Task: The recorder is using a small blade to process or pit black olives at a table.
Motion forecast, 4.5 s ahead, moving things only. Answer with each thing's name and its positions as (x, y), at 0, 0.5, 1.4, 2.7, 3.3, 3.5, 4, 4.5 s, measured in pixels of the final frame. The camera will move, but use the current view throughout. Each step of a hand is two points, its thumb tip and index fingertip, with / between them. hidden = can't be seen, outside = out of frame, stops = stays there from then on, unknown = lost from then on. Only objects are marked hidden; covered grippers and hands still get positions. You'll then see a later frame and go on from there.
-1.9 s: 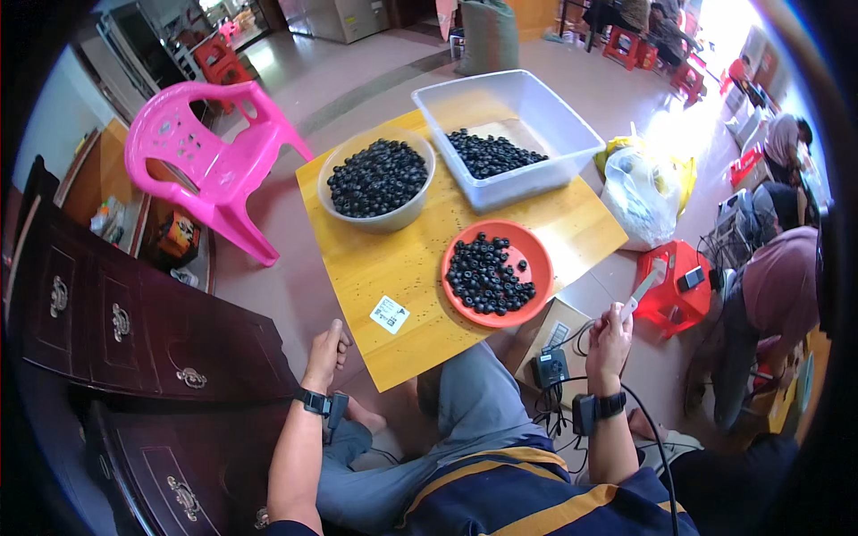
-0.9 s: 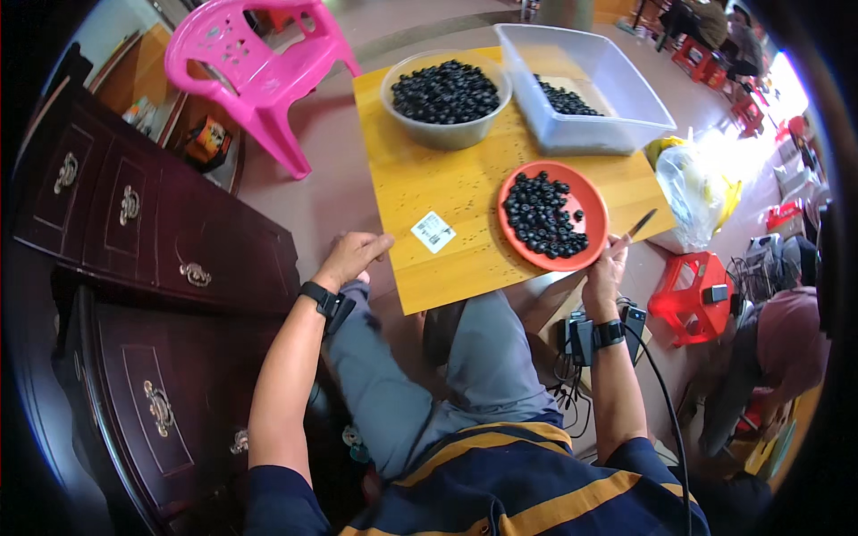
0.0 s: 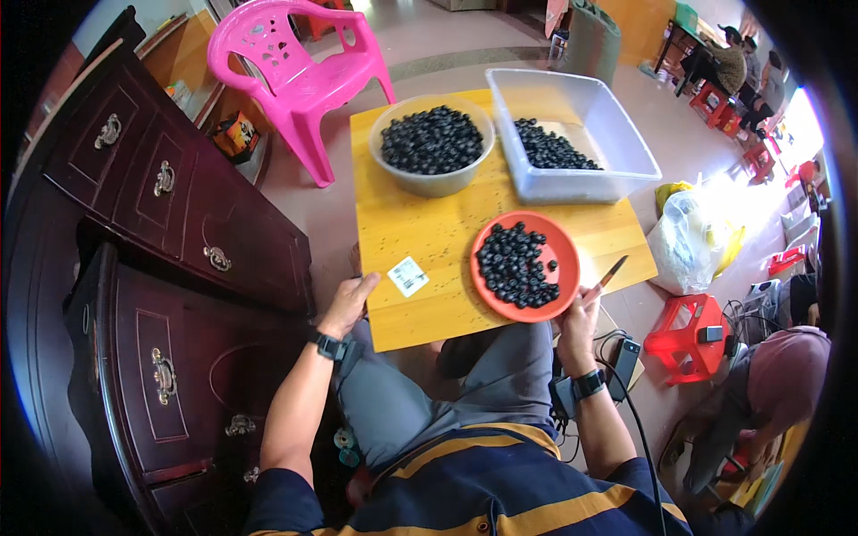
small paring knife with white handle: (605, 280) (534, 344) (496, 347) (331, 362) (347, 352) (354, 350) (340, 373) (348, 368)
small yellow wooden table: (485, 212) (424, 262) (392, 276) stops
left hand: (374, 273)/(387, 283) (295, 347)/(313, 351) (348, 385)/(354, 376) (331, 381)/(325, 365) (345, 373)/(342, 352) (346, 368)/(345, 352) (348, 393)/(333, 369) (361, 390)/(336, 361)
right hand: (580, 286)/(575, 286) (504, 369)/(505, 367) (501, 376)/(482, 381) (429, 369)/(426, 346) (417, 378)/(420, 342) (417, 379)/(421, 342) (373, 400)/(368, 354) (377, 400)/(376, 363)

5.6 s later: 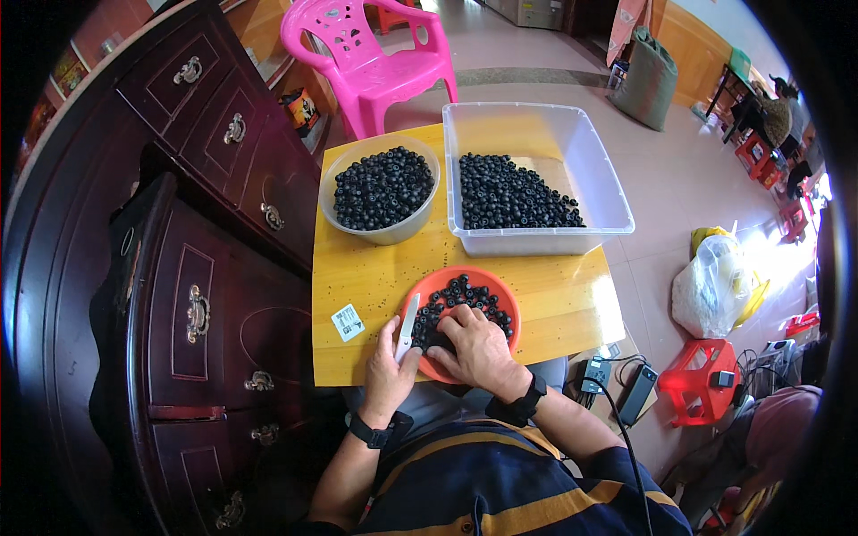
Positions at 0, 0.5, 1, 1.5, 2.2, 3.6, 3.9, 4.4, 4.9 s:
small paring knife with white handle: (408, 327) (403, 326) (397, 325) (396, 328) (392, 324) (464, 341) (505, 332) (497, 317) (490, 310)
left hand: (417, 349)/(397, 318) (410, 348)/(392, 319) (408, 346)/(385, 317) (406, 349)/(385, 320) (406, 345)/(387, 319) (491, 357)/(469, 345) (515, 348)/(510, 358) (513, 333)/(506, 348) (505, 327)/(501, 339)
right hand: (434, 351)/(446, 329) (431, 300)/(440, 290) (423, 298)/(428, 292) (417, 304)/(424, 296) (439, 306)/(443, 293) (518, 348)/(513, 345) (531, 364)/(534, 355) (521, 347)/(522, 344) (515, 341)/(520, 341)

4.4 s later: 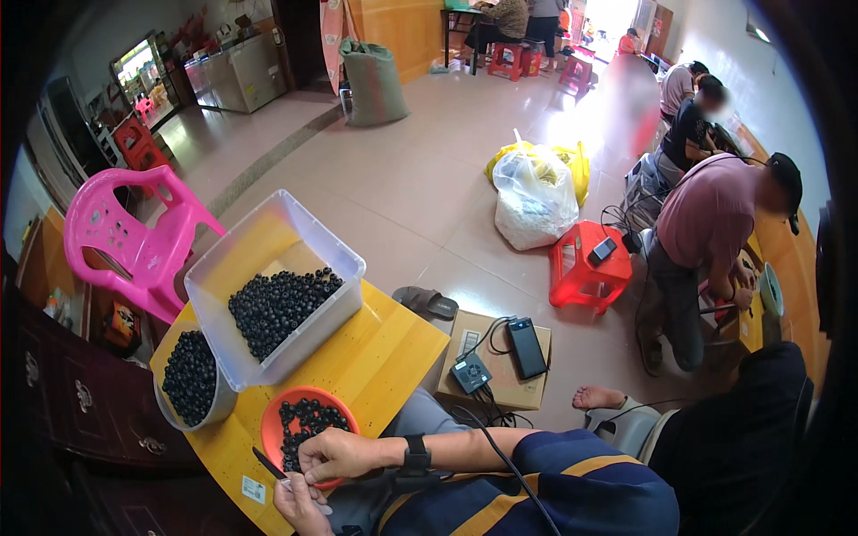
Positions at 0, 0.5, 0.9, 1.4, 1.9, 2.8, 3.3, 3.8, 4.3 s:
small paring knife with white handle: (275, 470) (265, 470) (258, 473) (257, 486) (263, 499) (270, 500) (265, 503) (246, 495) (197, 479)
single black olive: hidden hidden (286, 477) (281, 485) (276, 487) (279, 497) (276, 498) hidden hidden
left hand: (295, 473)/(305, 482) (285, 474)/(293, 481) (284, 481)/(280, 477) (276, 490)/(278, 488) (269, 509)/(270, 502) (284, 503)/(273, 507) (276, 504)/(270, 507) (253, 501)/(247, 501) (209, 481)/(196, 473)
right hand: (308, 480)/(312, 472) (298, 480)/(305, 474) (290, 475)/(295, 474) (287, 485)/(291, 483) (279, 480)/(271, 479) (280, 490)/(273, 490) (276, 489)/(273, 489) (279, 497)/(278, 491) (285, 521)/(258, 505)

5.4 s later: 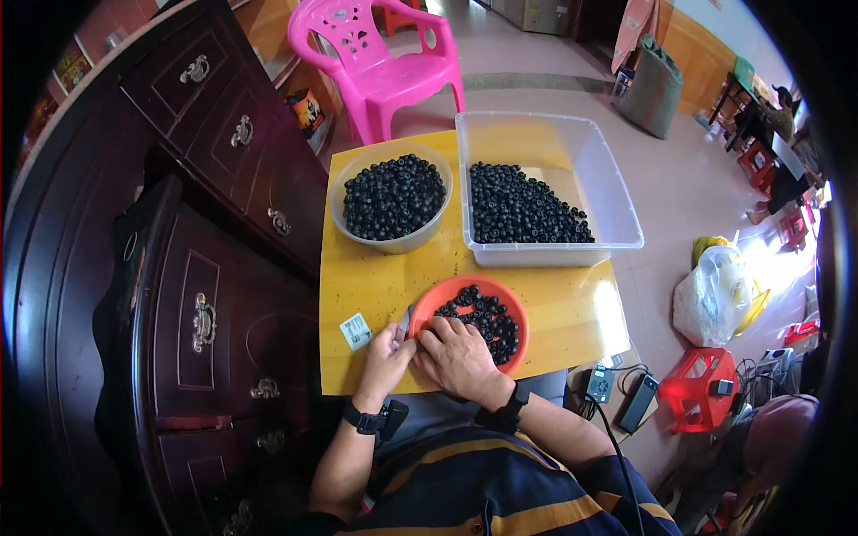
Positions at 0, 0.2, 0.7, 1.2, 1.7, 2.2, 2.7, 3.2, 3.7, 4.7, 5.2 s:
small paring knife with white handle: (402, 328) (403, 327) (404, 328) (403, 336) (411, 337) (445, 337) (441, 335) (469, 351) (483, 351) (524, 326) (489, 380)
handful of black olives: hidden hidden hidden hidden hidden hidden (498, 313) (500, 347) (509, 355) (537, 336) (528, 403)
left hand: (412, 342)/(409, 341) (414, 343)/(409, 344) (415, 343)/(413, 334) (419, 350)/(420, 342) (429, 351)/(428, 339) (465, 351)/(462, 335) (461, 348)/(459, 333) (484, 364)/(475, 339) (497, 360)/(489, 342) (533, 328)/(528, 309) (509, 376)/(506, 359)
right hand: (423, 355)/(427, 337) (425, 353)/(432, 338) (427, 349)/(438, 338) (440, 344)/(456, 330) (455, 347)/(472, 340) (467, 347)/(483, 332) (502, 300)/(494, 321) (509, 308)/(483, 306) (508, 321)/(481, 318) (529, 304)/(514, 302) (520, 361)/(509, 369)

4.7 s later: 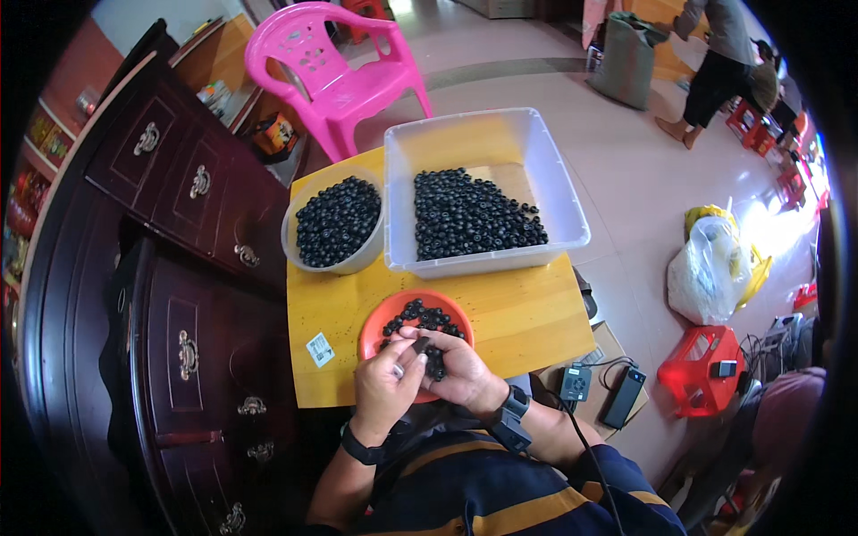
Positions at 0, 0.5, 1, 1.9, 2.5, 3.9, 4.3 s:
small paring knife with white handle: (410, 355) (370, 407) (366, 420) (376, 401) (393, 393) (369, 375) (369, 381)
handful of black olives: (433, 362) (414, 429) (407, 435) (412, 411) (428, 398) (395, 399) (394, 404)
left hand: (420, 357)/(415, 339) (388, 404)/(386, 388) (394, 424)/(395, 411) (399, 391)/(394, 378) (414, 379)/(406, 370) (383, 389)/(363, 382) (382, 391)/(361, 387)
right hand: (424, 330)/(405, 330) (401, 391)/(389, 398) (402, 408)/(389, 419) (408, 374)/(401, 389) (422, 361)/(414, 376) (385, 373)/(377, 376) (382, 374)/(378, 377)

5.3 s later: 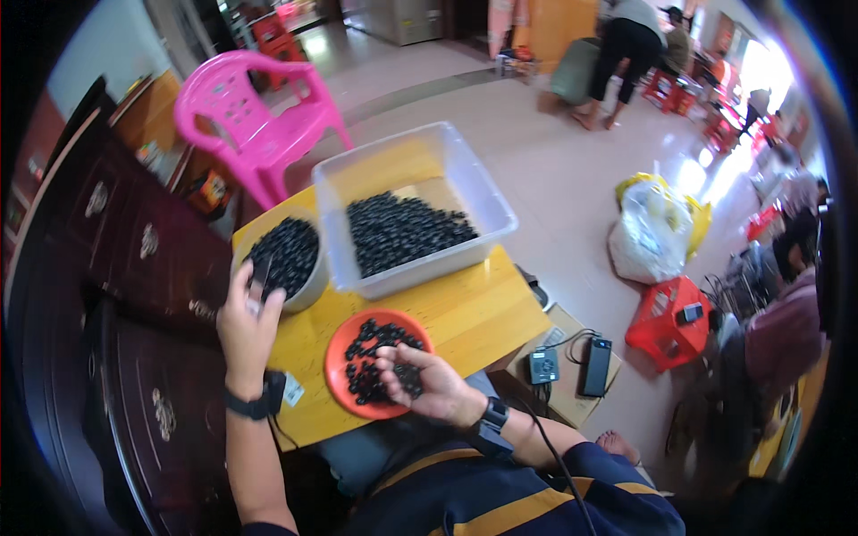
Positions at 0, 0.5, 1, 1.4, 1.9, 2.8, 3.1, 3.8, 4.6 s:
small paring knife with white handle: (259, 287) (403, 388) (386, 394) (361, 384) (367, 379) (346, 385) (346, 389) (362, 386) (368, 384)
handful of black olives: (408, 377) (416, 373) (412, 378) (403, 390) (404, 388) (389, 395) (389, 396) (403, 385) (405, 384)
left hand: (281, 300)/(259, 275) (422, 390)/(413, 377) (405, 384)/(397, 377) (381, 371)/(378, 370) (385, 370)/(384, 371) (371, 378)/(370, 371) (371, 382)/(370, 377) (384, 371)/(377, 367) (387, 370)/(380, 365)
right hand: (403, 344)/(383, 353) (405, 342)/(391, 346) (400, 351)/(386, 356) (391, 363)/(378, 369) (390, 362)/(376, 364) (376, 363)/(371, 373) (374, 366)/(371, 377) (390, 358)/(384, 364) (392, 358)/(386, 365)

